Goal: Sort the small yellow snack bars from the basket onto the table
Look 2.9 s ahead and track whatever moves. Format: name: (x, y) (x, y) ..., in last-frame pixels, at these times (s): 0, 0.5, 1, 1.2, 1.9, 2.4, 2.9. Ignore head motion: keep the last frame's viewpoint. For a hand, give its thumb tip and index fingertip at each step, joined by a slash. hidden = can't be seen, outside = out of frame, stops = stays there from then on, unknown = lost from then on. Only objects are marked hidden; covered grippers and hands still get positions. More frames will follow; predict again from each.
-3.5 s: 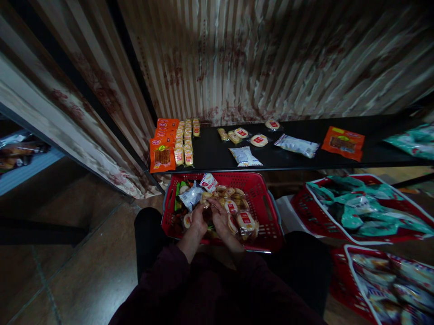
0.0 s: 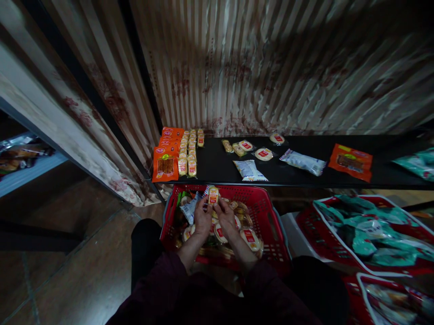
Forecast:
small yellow snack bar with red label: (214, 196) (211, 186) (209, 178) (209, 175) (208, 167) (207, 162) (205, 156)
left hand: (212, 205)/(209, 197) (208, 196)/(208, 191) (205, 188)/(206, 184) (205, 185)/(206, 180) (205, 176)/(206, 170) (206, 170)/(207, 166) (207, 163)/(206, 160)
right hand: (214, 203)/(214, 195) (213, 193)/(213, 187) (210, 186)/(211, 180) (211, 183)/(210, 177) (210, 175)/(209, 170) (209, 170)/(209, 165) (208, 164)/(208, 160)

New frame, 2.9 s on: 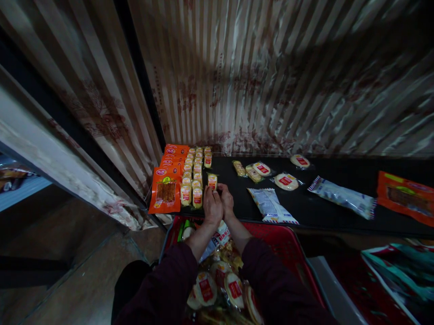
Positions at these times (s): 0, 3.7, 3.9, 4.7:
small yellow snack bar with red label: (212, 182) (207, 165) (208, 165) (206, 169)
left hand: (214, 192)/(213, 187) (225, 163)/(220, 160) unknown
right hand: (215, 192)/(216, 187) (206, 179)/(201, 173) (206, 177)/(202, 171) (221, 208)/(214, 199)

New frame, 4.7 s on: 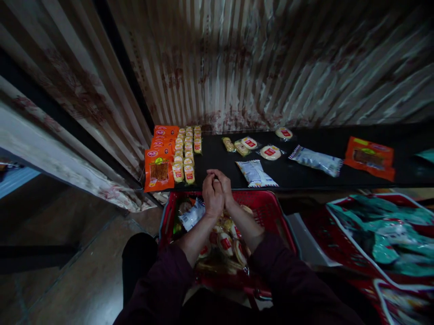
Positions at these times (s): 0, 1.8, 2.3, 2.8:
right hand: (212, 180)/(205, 173) (224, 224)/(219, 219) (224, 220)/(220, 218) (220, 220)/(219, 215)

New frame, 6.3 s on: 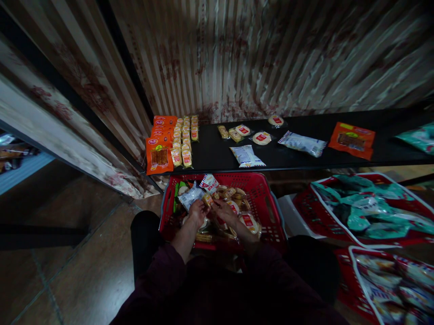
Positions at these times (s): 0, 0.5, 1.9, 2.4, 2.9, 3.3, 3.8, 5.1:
small yellow snack bar with red label: (208, 200) (209, 199) (205, 197) (207, 196) (203, 195) (202, 196) (205, 198) (208, 175)
left hand: (202, 200)/(204, 201) (208, 201)/(205, 201) (205, 201)/(202, 201) (205, 203)/(204, 201) (207, 201)/(205, 200) (206, 202)/(204, 201) (203, 202)/(202, 200) (206, 184)/(205, 181)
right hand: (211, 203)/(208, 202) (211, 203)/(210, 199) (209, 203)/(208, 199) (209, 202)/(208, 197) (206, 207)/(204, 197) (208, 208)/(204, 199) (206, 206)/(206, 198) (212, 183)/(211, 178)

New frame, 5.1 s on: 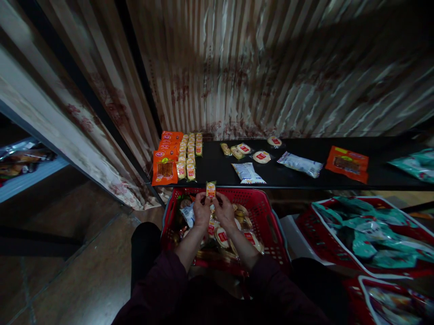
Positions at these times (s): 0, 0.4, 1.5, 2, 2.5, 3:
small yellow snack bar with red label: (211, 190) (211, 182) (208, 163) (203, 156) (200, 154) (200, 153)
left hand: (209, 198)/(208, 195) (209, 192)/(210, 184) (204, 169)/(205, 165) (204, 160)/(203, 157) stops
right hand: (214, 198)/(213, 193) (214, 187)/(214, 184) (210, 167)/(210, 163) (206, 160)/(206, 156) (204, 159)/(204, 155) (204, 159)/(201, 155)

